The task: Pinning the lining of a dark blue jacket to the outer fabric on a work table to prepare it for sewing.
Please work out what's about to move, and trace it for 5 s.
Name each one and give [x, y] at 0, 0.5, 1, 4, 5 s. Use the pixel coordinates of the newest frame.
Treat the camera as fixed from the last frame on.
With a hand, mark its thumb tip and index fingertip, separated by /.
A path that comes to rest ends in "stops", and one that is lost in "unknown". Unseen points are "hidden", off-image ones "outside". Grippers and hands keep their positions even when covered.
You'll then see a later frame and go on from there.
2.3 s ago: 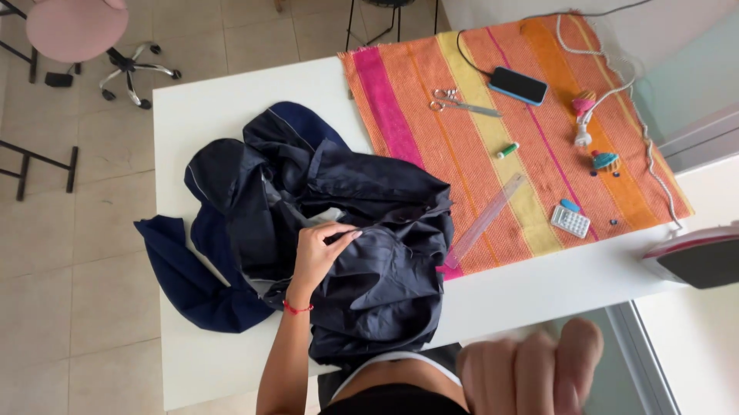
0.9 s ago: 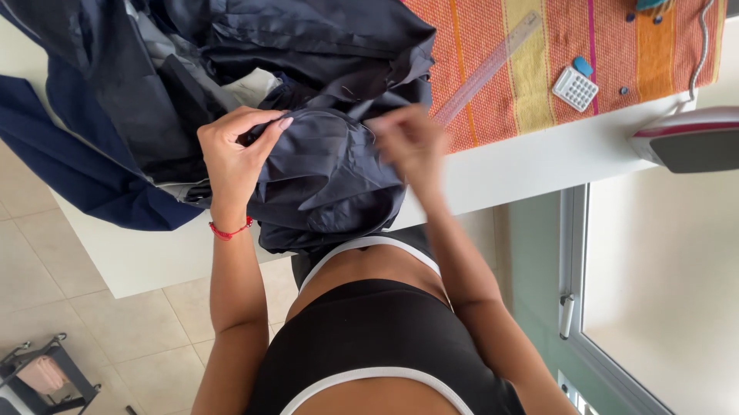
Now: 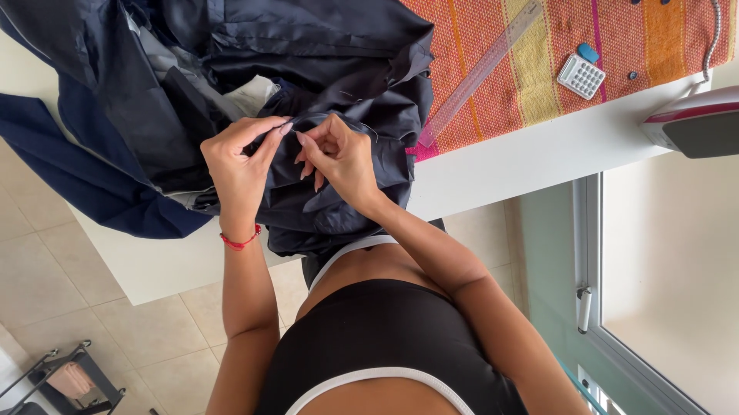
dark blue lined jacket: [237, 104] [236, 107] [241, 110] [122, 238] [279, 149]
left hand: [287, 120]/[290, 124] [288, 122]/[289, 122] [282, 127]/[274, 110] unknown
right hand: [301, 138]/[302, 142] [294, 143]/[295, 144] [298, 143]/[302, 142] [282, 184]/[339, 133] [339, 135]/[344, 115]

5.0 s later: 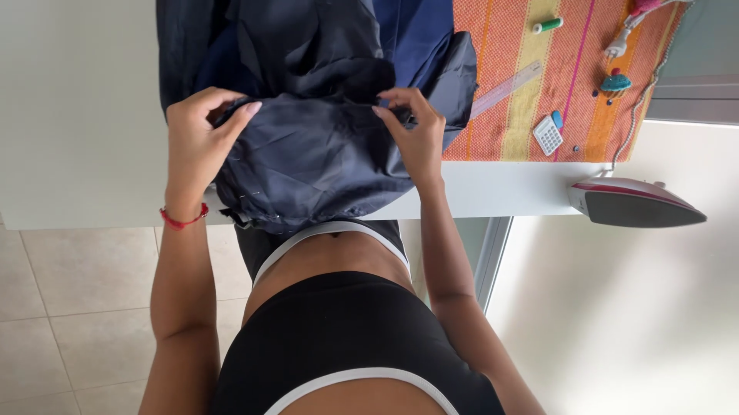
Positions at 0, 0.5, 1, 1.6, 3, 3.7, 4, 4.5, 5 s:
dark blue lined jacket: [312, 98] [308, 98] [319, 95] [333, 100] [322, 96] [313, 104] [307, 97] [310, 104] [311, 104]
small scrap of thread: hidden [348, 96] [348, 96] [348, 96] [126, 90] [79, 150] stops
left hand: [258, 102]/[253, 102] [256, 109]/[250, 112] [248, 116]/[241, 117] [236, 170]/[239, 172] [131, 111]/[121, 110] [261, 123]/[250, 125] [253, 118]/[255, 121] [252, 124]/[252, 113] [271, 132]/[247, 95]
right hand: [373, 107]/[388, 89] [355, 103]/[366, 98] [419, 120]/[425, 107] [431, 141]/[431, 144] [345, 145]/[351, 133] [344, 111]/[351, 104] [284, 128]/[305, 102] [275, 117]/[268, 93] [279, 114]/[278, 113]

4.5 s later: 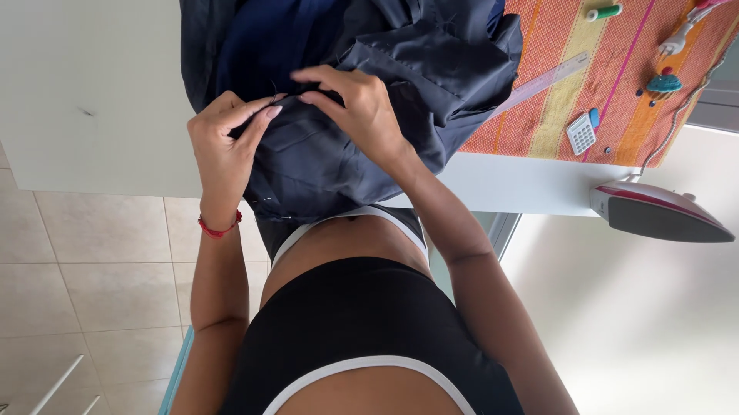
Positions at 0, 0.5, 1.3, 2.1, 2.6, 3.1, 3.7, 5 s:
dark blue lined jacket: [341, 86] [341, 87] [362, 83] [344, 64] [346, 63] [369, 91] [356, 99] [358, 94]
sewing pin: hidden hidden hidden hidden hidden [321, 161] [305, 135] [298, 143]
left hand: [276, 104]/[277, 92] [295, 114]/[273, 72] [301, 91]/[294, 89] [235, 87]/[226, 87] [250, 92]/[240, 92] [287, 104]/[280, 101] [287, 106]/[291, 102] [278, 111]/[270, 83]
right hand: [301, 98]/[296, 71] [306, 95]/[305, 94] [313, 88]/[317, 68] unknown

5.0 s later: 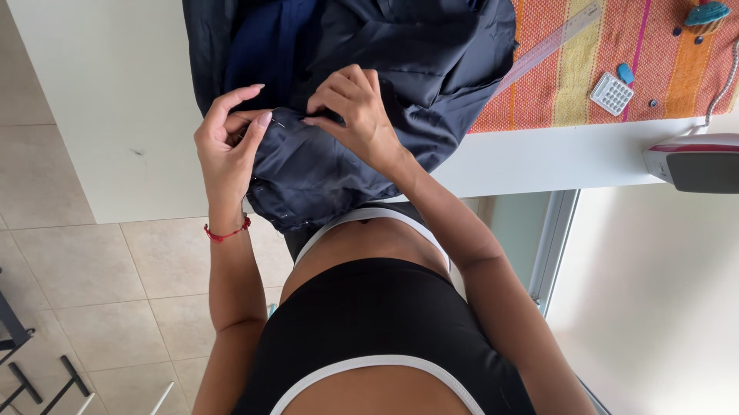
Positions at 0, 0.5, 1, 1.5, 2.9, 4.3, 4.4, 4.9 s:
dark blue lined jacket: [341, 86] [338, 91] [340, 90] [342, 96] [344, 86] [310, 83] [313, 80] [330, 73]
left hand: [268, 114]/[258, 91] [264, 124]/[260, 101] [260, 130]/[259, 107] [279, 141]/[272, 122] [322, 126]/[315, 117] [203, 148]/[200, 145] [209, 145]/[205, 142] [236, 130]/[232, 130]
right hand: [304, 119]/[313, 113] [312, 113]/[294, 82] [300, 108]/[310, 101] [323, 111]/[329, 109] [334, 107]/[341, 107] [605, 11]/[617, 5] [605, 7]/[613, 8] [601, 9]/[613, 15]

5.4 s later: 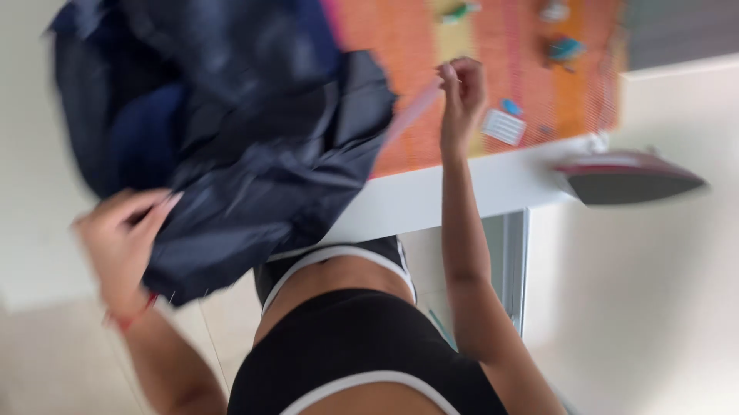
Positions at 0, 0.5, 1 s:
dark blue lined jacket: [219, 138] [221, 165] [224, 178]
left hand: [173, 193]/[168, 199] [182, 202]/[183, 202] [186, 214]/[187, 216]
right hand: [445, 70]/[446, 76] [203, 216]/[206, 207] [200, 223]/[207, 219]

